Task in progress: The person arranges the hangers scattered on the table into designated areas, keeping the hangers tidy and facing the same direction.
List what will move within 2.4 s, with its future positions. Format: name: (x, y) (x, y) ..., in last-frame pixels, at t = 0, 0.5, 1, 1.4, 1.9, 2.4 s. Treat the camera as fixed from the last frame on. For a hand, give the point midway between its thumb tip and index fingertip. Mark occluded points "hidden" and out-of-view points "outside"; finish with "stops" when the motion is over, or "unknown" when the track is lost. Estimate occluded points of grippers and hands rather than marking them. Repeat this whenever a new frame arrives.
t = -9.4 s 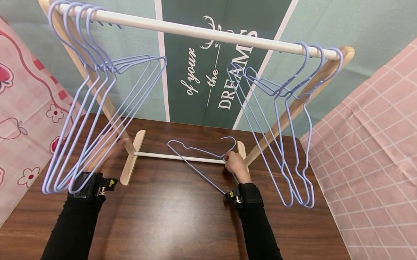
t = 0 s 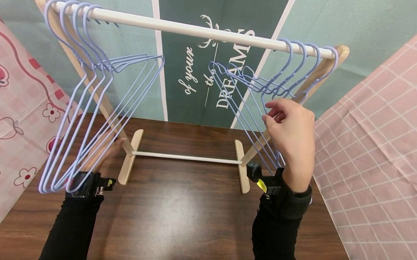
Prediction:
right hand: (273, 109) (256, 122) (238, 140) (224, 152) (213, 166) (218, 172)

